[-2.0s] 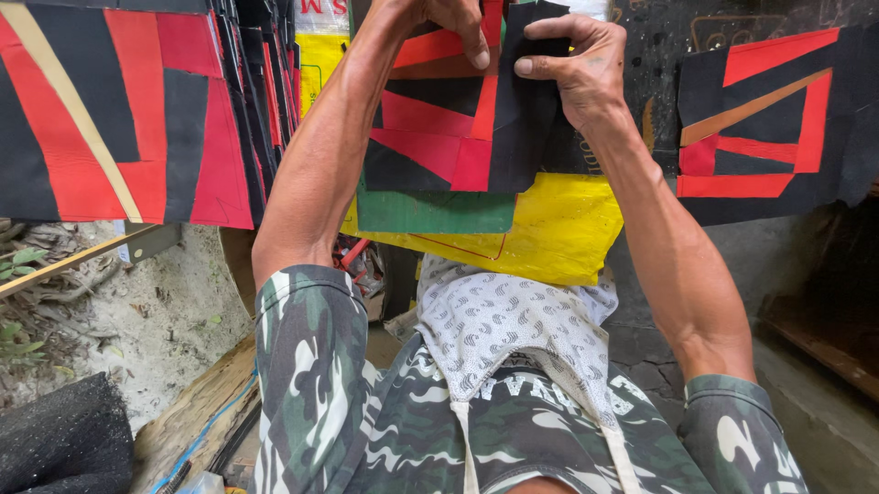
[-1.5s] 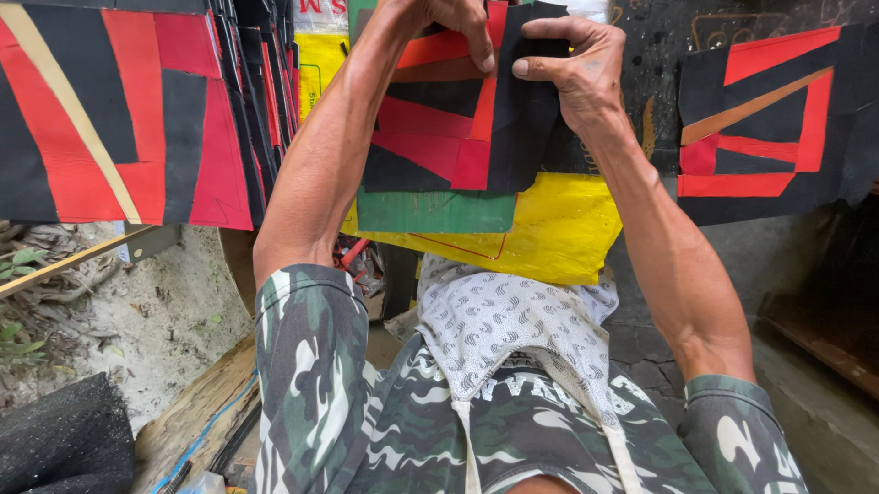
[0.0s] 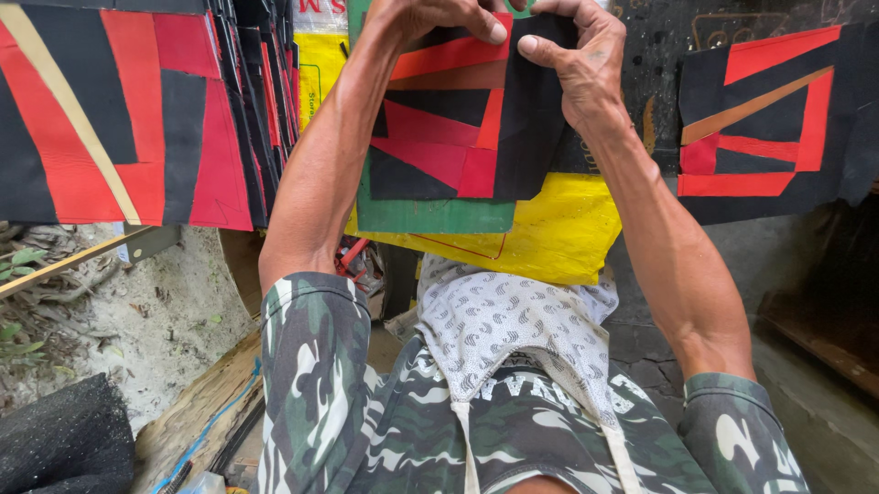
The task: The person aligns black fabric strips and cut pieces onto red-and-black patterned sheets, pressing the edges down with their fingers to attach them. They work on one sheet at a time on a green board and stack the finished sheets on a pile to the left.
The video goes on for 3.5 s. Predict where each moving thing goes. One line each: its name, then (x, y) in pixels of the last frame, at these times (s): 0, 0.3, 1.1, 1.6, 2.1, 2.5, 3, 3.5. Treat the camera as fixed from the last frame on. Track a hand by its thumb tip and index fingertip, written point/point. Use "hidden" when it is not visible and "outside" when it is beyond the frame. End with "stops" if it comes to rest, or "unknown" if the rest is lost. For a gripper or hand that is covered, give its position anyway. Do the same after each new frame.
right hand: (519, 48)/(538, 10) (524, 44)/(543, 9) (526, 41)/(543, 9) (526, 34)/(541, 9) stops

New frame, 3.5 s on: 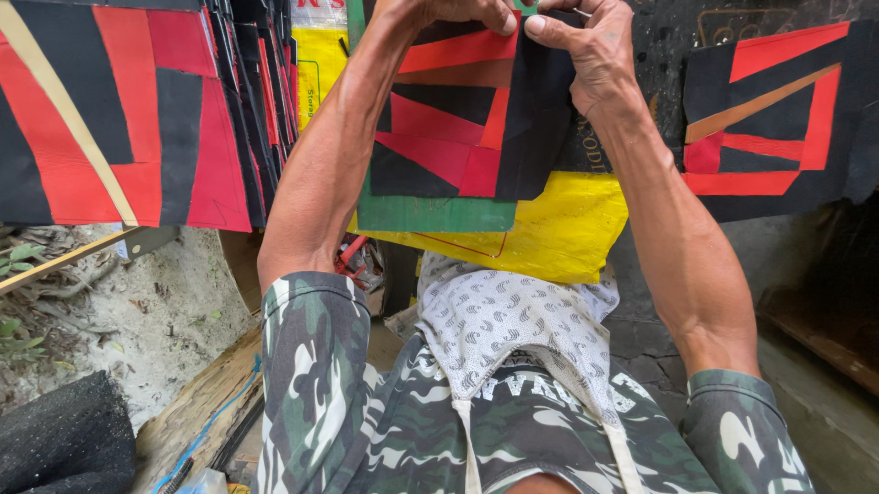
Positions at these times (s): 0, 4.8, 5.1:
red-and-black patchwork sheet with pink patches: (467, 104) (463, 76) (465, 71)

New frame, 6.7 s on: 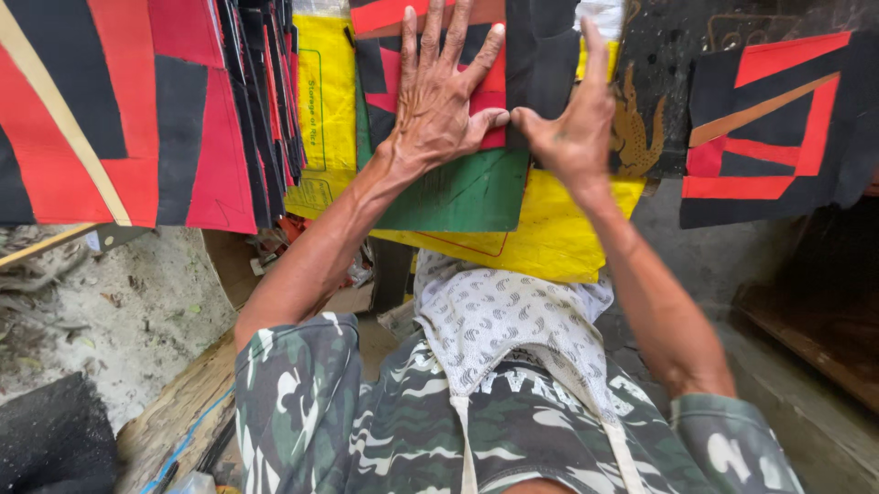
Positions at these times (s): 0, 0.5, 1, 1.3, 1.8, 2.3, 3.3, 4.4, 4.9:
red-and-black patchwork sheet with pink patches: (470, 62) (469, 88) (492, 81) (488, 78) (489, 80) (451, 41) (86, 54) stops
red-and-black patchwork sheet with brown stripe: hidden hidden hidden hidden hidden outside outside hidden (497, 32)
black fabric strip: hidden hidden hidden hidden hidden outside outside hidden (557, 37)
left hand: (503, 123)/(498, 29) (477, 68)/outside (397, 166)/(370, 132) (410, 178)/(384, 152) (434, 199)/(418, 173) (435, 158)/(430, 143) (442, 39)/outside unknown
right hand: (514, 107)/(597, 11) (547, 116)/(586, 14) (588, 34)/outside (470, 89)/(461, 44) (442, 80)/(418, 28) (646, 18)/outside (848, 7)/outside outside (667, 10)/outside

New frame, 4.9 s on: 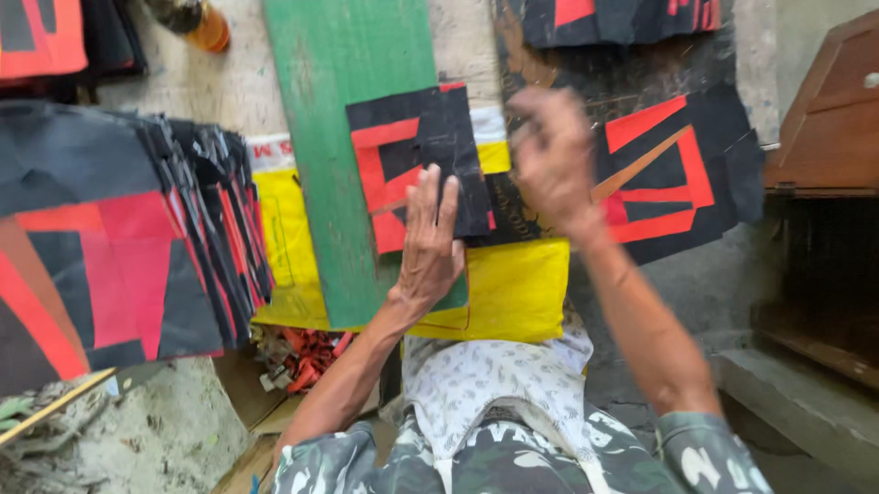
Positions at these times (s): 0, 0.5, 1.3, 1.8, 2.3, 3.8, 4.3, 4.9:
red-and-black patchwork sheet with brown stripe: (412, 165) (408, 174) (361, 193) stops
black fabric strip: (453, 162) (445, 166) (523, 171) (459, 169) (451, 176) (493, 230) (455, 175) (452, 180)
left hand: (447, 231)/(449, 178) (440, 246)/(426, 197) (437, 190)/(422, 157) (460, 141)/(456, 125) (427, 106)/(431, 111) (405, 210)/(360, 169) (383, 263)/(338, 247) (397, 281)/(374, 261)
right hand: (529, 129)/(529, 89) (486, 199)/(467, 173) (525, 209)/(523, 193) (471, 223)/(468, 210) (471, 258)/(463, 236) (507, 267)/(498, 225) (447, 233)/(465, 185) (444, 239)/(474, 171)

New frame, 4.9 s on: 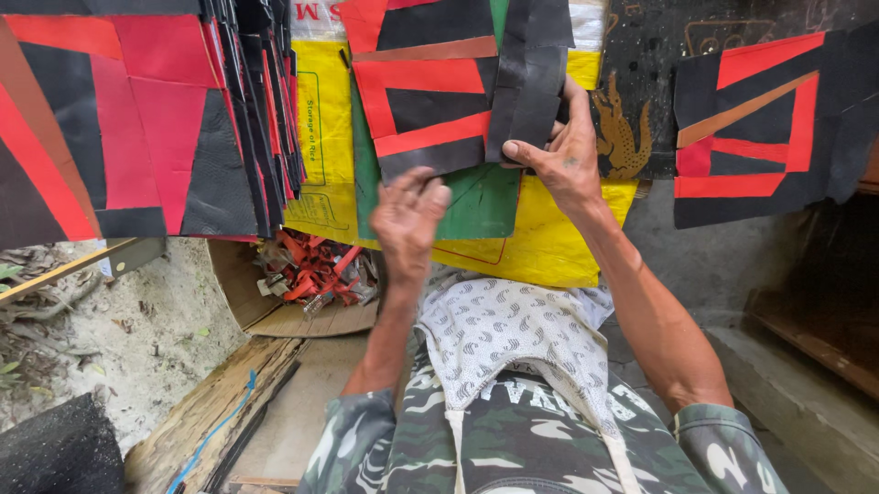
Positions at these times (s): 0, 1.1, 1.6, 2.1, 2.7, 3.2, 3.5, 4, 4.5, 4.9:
black fabric strip: (529, 75) (523, 90) stops
left hand: (442, 185)/(417, 160) (453, 153)/(427, 119) (459, 163)/(441, 128) (462, 163)/(443, 130) (462, 162)/(443, 128) (464, 163)/(445, 129) (476, 160)/(454, 131) (479, 158)/(460, 129) stops
right hand: (504, 145)/(552, 71) (553, 114)/(522, 107) (514, 153)/(514, 111) (514, 153)/(514, 112) (514, 153)/(514, 111) (511, 155)/(513, 115) (495, 170)/(505, 131) stops

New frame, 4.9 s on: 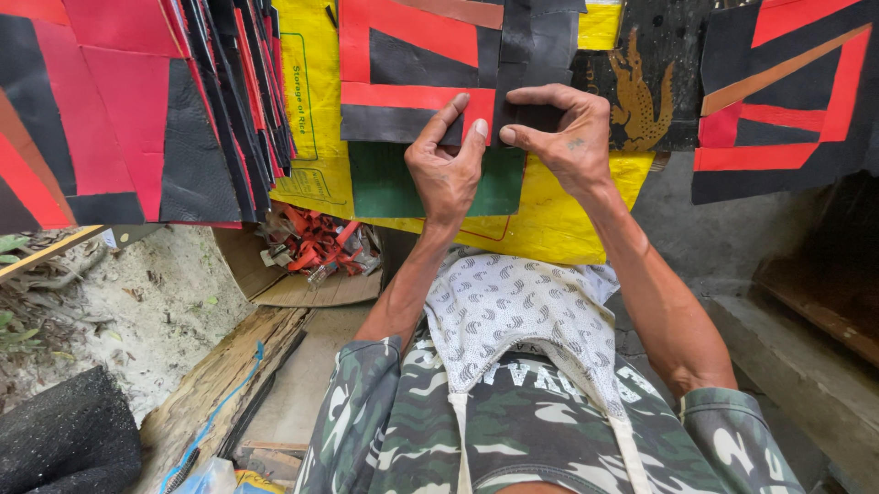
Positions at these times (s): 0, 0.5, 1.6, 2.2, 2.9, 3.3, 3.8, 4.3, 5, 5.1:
left hand: (481, 124)/(465, 95) (480, 120)/(454, 92) (484, 124)/(455, 98) (498, 89)/(498, 38) (498, 75)/(495, 37) (492, 66)/(491, 36) (503, 66)/(492, 31) (490, 55)/(490, 29) stops
right hand: (502, 134)/(512, 97) (506, 118)/(519, 87) (499, 126)/(512, 91) (533, 83)/(545, 37) (529, 85)/(545, 40) (532, 67)/(547, 36) (536, 72)/(540, 29) (532, 58)/(545, 25) stops

